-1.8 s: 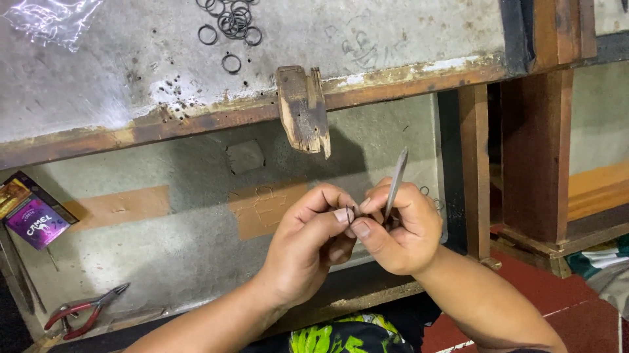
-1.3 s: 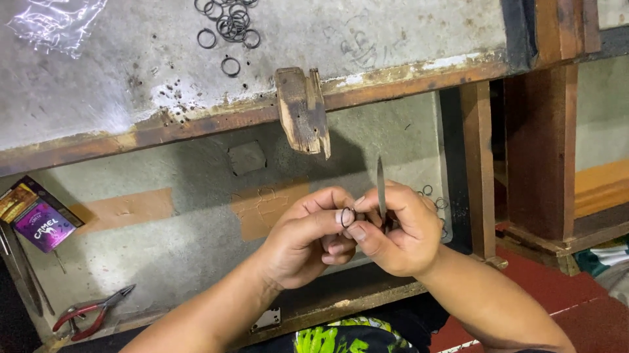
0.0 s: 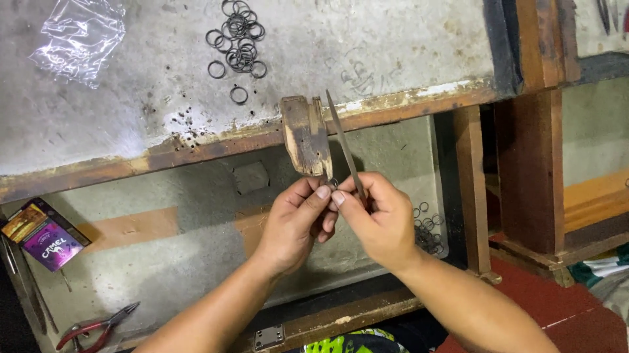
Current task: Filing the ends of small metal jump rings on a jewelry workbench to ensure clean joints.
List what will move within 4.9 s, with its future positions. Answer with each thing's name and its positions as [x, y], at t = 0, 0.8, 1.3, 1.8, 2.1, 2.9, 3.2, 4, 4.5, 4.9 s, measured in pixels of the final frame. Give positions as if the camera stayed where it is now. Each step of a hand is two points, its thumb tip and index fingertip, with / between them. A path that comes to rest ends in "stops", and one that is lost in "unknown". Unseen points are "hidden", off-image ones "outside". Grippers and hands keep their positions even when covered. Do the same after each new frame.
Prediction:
metal hand file: [350, 163] [344, 154] [354, 193] [348, 197] [349, 198] [358, 195] [353, 202] [349, 198] [339, 177] [339, 177]
left hand: [324, 193]/[333, 195] [323, 181]/[329, 188] [326, 179]/[330, 193] [326, 183]/[331, 183] stops
right hand: [323, 195]/[323, 191] [321, 185]/[324, 179] [372, 226]/[361, 192] [362, 231]/[356, 200] [363, 229]/[357, 200] [369, 233]/[367, 202] [367, 237]/[363, 206] [363, 233]/[360, 206] [355, 212]/[349, 184] [358, 212]/[347, 179]

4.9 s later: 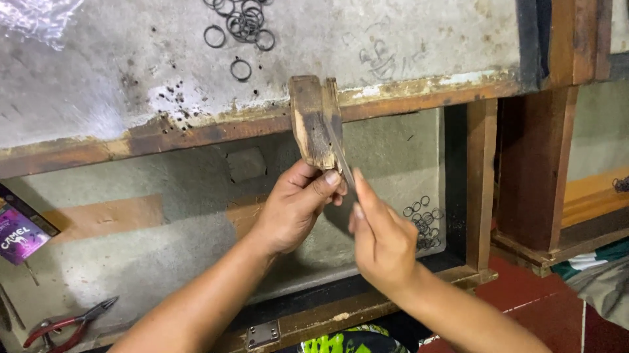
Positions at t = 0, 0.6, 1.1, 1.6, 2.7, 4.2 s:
metal hand file: [347, 171] [342, 172] [348, 182] [341, 163] [371, 206] [362, 172]
right hand: [365, 209]/[357, 174] [361, 214]/[352, 182] [364, 221]/[364, 195] [355, 201]/[348, 169] [388, 243]/[389, 223] [385, 208]/[371, 186]

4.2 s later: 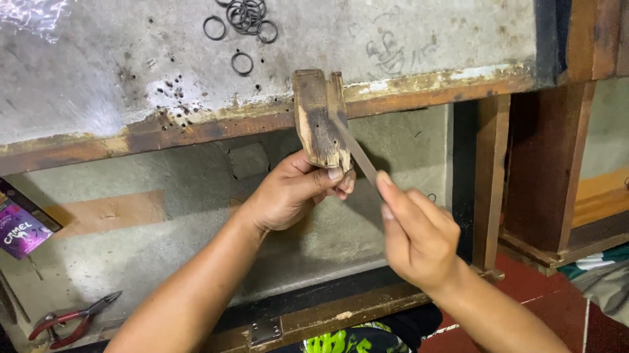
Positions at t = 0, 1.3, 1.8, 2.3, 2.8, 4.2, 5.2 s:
metal hand file: [369, 170] [388, 145] [371, 186] [360, 179] [354, 172] [353, 172] [364, 178]
right hand: [392, 207]/[378, 184] [403, 188]/[398, 151] [396, 218]/[382, 196] [390, 205]/[369, 186] [383, 196]/[362, 180] [388, 194]/[363, 178] [401, 202]/[376, 185]

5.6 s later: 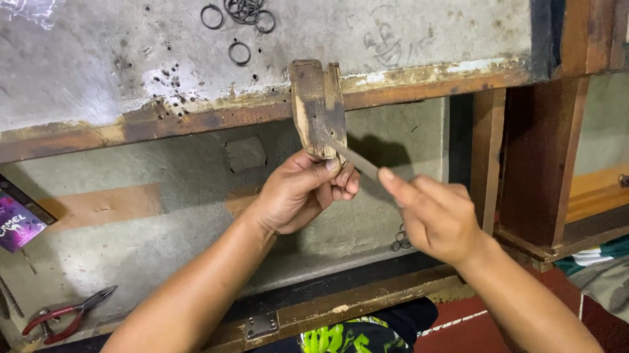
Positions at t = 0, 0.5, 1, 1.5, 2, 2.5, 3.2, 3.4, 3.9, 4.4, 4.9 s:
metal hand file: [367, 168] [359, 136] [375, 174] [404, 197] [425, 221] [430, 232] [422, 225] [408, 222] [373, 183] [370, 181] [364, 139]
small dark metal ring: [339, 163] [338, 162] [363, 208] [375, 218] [381, 232] [383, 237] [373, 221] [356, 206] [338, 173] stops
left hand: [336, 162]/[341, 168] [336, 159]/[340, 171] [354, 206]/[379, 210] [366, 225]/[367, 213] [373, 235]/[378, 226] [369, 241]/[374, 235] [368, 225]/[375, 216] [356, 208]/[371, 211] [342, 180]/[349, 188] [334, 179]/[338, 187] [339, 179]/[340, 188]
right hand: [407, 192]/[384, 175] [388, 172]/[368, 148] [367, 197]/[356, 184] [387, 215]/[384, 209] [388, 232]/[390, 222] [389, 236]/[388, 227] [378, 238]/[383, 225] [379, 235]/[377, 219] [391, 219]/[391, 186] [388, 217]/[390, 194] [357, 174]/[349, 160]

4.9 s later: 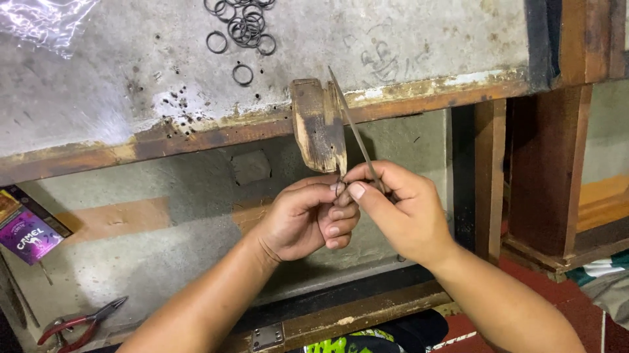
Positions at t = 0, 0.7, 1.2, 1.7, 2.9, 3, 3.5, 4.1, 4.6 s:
metal hand file: [364, 151] [360, 145] [368, 179] [380, 206] [387, 183] [394, 180] [360, 175] [377, 169] [379, 173]
left hand: [341, 190]/[342, 199] [342, 189]/[343, 188] [336, 183]/[333, 209] [338, 184]/[330, 200] [338, 182]/[340, 194] stops
right hand: [358, 185]/[350, 172] [356, 178]/[348, 184] [396, 211]/[379, 175] [406, 234]/[396, 215] [408, 189]/[393, 178] [412, 187]/[400, 176] [378, 173]/[367, 170] [395, 169]/[381, 164] [396, 172]/[383, 170]

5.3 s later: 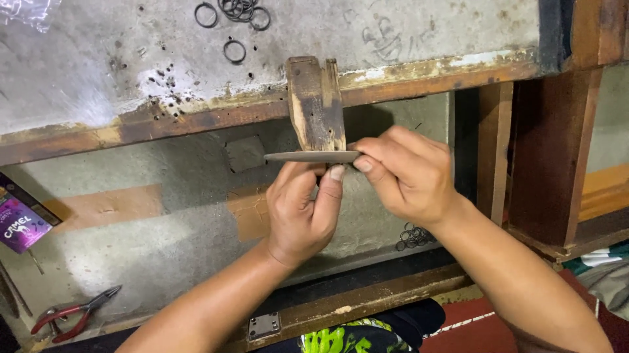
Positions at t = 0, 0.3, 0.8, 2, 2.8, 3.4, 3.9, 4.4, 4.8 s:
metal hand file: [337, 157] [350, 162] [334, 160] [348, 162] [355, 166] [323, 153] [397, 188] [416, 206] [428, 219]
small dark metal ring: [337, 165] [338, 168] [338, 167] [336, 167] [337, 169] [335, 165] [376, 225] [376, 227] [383, 232]
left hand: [333, 168]/[333, 184] [336, 166]/[336, 184] [337, 168]/[335, 183] [335, 165]/[340, 188] [335, 167]/[338, 192] [333, 166]/[338, 190] [375, 228]/[378, 248] [371, 228]/[380, 242] [376, 242]/[376, 228]
right hand: [365, 156]/[352, 151] [369, 163]/[359, 158] [360, 159]/[351, 156] [370, 165]/[363, 158] [376, 168]/[366, 164] [355, 156]/[348, 153] [378, 227]/[361, 207] [383, 219]/[376, 215] [391, 225]/[388, 218]

